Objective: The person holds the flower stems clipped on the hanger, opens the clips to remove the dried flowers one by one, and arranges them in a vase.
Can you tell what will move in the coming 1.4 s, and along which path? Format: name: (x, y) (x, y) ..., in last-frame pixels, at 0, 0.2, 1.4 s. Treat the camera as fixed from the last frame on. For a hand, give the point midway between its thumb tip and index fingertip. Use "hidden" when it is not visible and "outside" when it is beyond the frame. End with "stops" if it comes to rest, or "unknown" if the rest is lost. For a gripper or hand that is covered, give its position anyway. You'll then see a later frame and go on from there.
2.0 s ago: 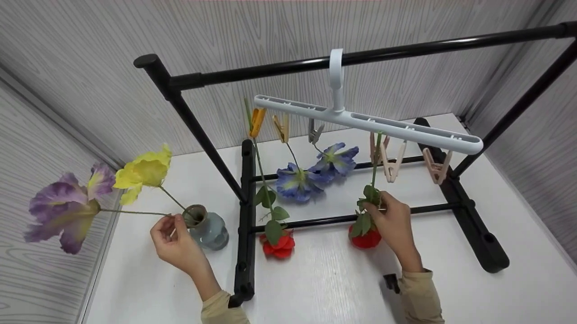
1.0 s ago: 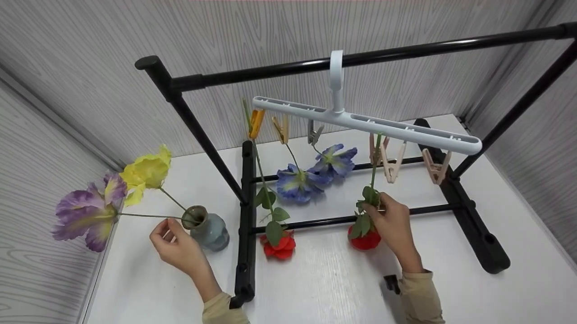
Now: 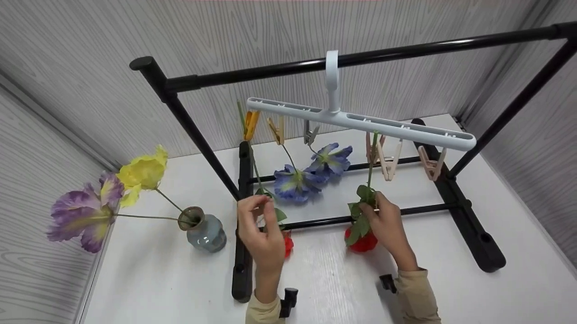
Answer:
red artificial rose with leafy stem: (362, 216) (363, 217) (354, 225)
pale blue hanger with clips: (334, 116) (334, 116) (322, 120)
left hand: (264, 196) (299, 194) (363, 136)
right hand: (359, 198) (358, 199) (351, 211)

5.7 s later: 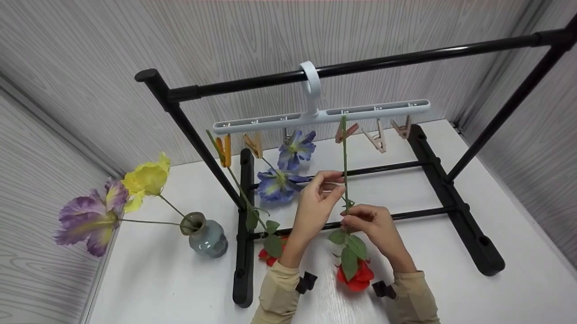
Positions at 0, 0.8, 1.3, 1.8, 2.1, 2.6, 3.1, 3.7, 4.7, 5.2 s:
red artificial rose with leafy stem: (349, 238) (359, 239) (344, 216) (338, 216) (327, 207) (309, 202) (262, 190) (179, 162) (95, 193) (77, 246)
left hand: (340, 175) (341, 200) (325, 212) (309, 213) (298, 212) (276, 213) (230, 213) (191, 203) (150, 212) (130, 228)
right hand: (338, 213) (336, 214) (338, 214) (350, 211) (360, 205) stops

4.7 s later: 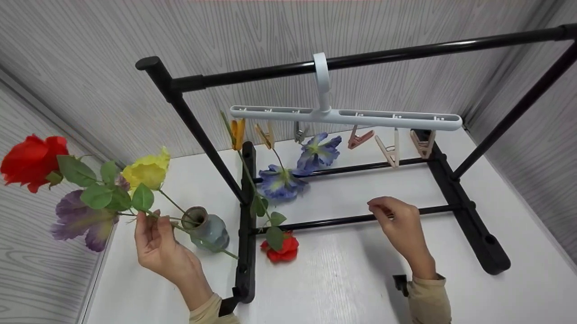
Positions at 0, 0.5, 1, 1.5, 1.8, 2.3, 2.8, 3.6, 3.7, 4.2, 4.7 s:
red artificial rose with leafy stem: (94, 189) (75, 245) (56, 266) (80, 225) (119, 188) (150, 182) (163, 173) stops
red artificial rose with leafy stem: (272, 223) (272, 223) (272, 223) (272, 223) (272, 223) (272, 223) (272, 223) (272, 223) (272, 223) (287, 224) (299, 225)
left hand: (151, 207) (130, 223) (110, 237) (138, 216) (170, 202) (181, 205) (179, 208) (232, 187) (243, 185) (267, 191) (282, 200)
right hand: (365, 202) (365, 203) (365, 203) (363, 203) (363, 203) (361, 204) (359, 205) (360, 205) (360, 204) (354, 206) (331, 216)

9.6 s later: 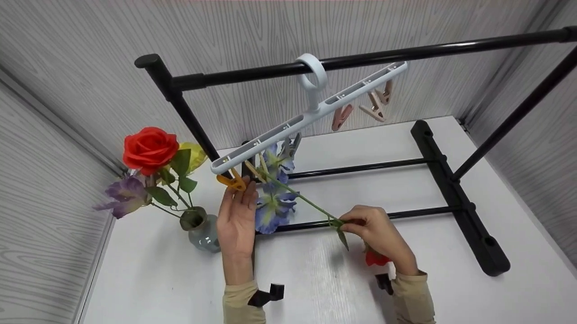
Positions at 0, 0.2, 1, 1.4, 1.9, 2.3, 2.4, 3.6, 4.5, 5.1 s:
red artificial rose with leafy stem: (338, 223) (340, 225) (347, 226) (353, 217) (343, 221) (324, 190) (323, 190) (114, 197) (72, 246) (115, 186)
left hand: (229, 180) (241, 187) (282, 200) (301, 215) (311, 218) (301, 221) (300, 222) (186, 207) (134, 227) (174, 208)
right hand: (333, 222) (335, 223) (345, 222) (347, 211) (334, 212) (347, 194) (352, 193) (359, 192) (353, 195) (351, 198)

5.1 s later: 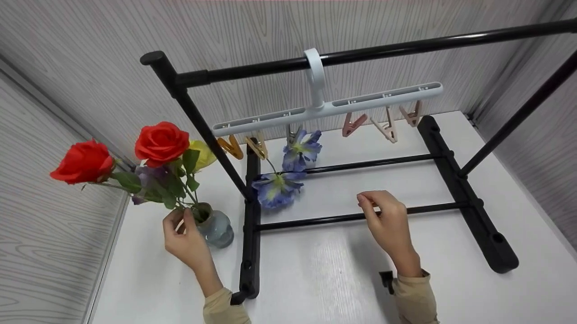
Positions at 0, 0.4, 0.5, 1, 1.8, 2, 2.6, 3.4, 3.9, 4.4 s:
red artificial rose with leafy stem: (124, 182) (121, 198) stops
blue artificial iris: (278, 188) (278, 188) (278, 188) (281, 186) (308, 215) (314, 218) (326, 227) (312, 236) (301, 234) (302, 247)
left hand: (181, 204) (171, 211) (177, 212) (261, 176) (298, 190) (307, 196) (322, 206) (302, 196) (286, 180) (273, 179)
right hand: (355, 193) (354, 194) (353, 194) (353, 195) (346, 198) (342, 198) (326, 191) (298, 189) (296, 212) (291, 222)

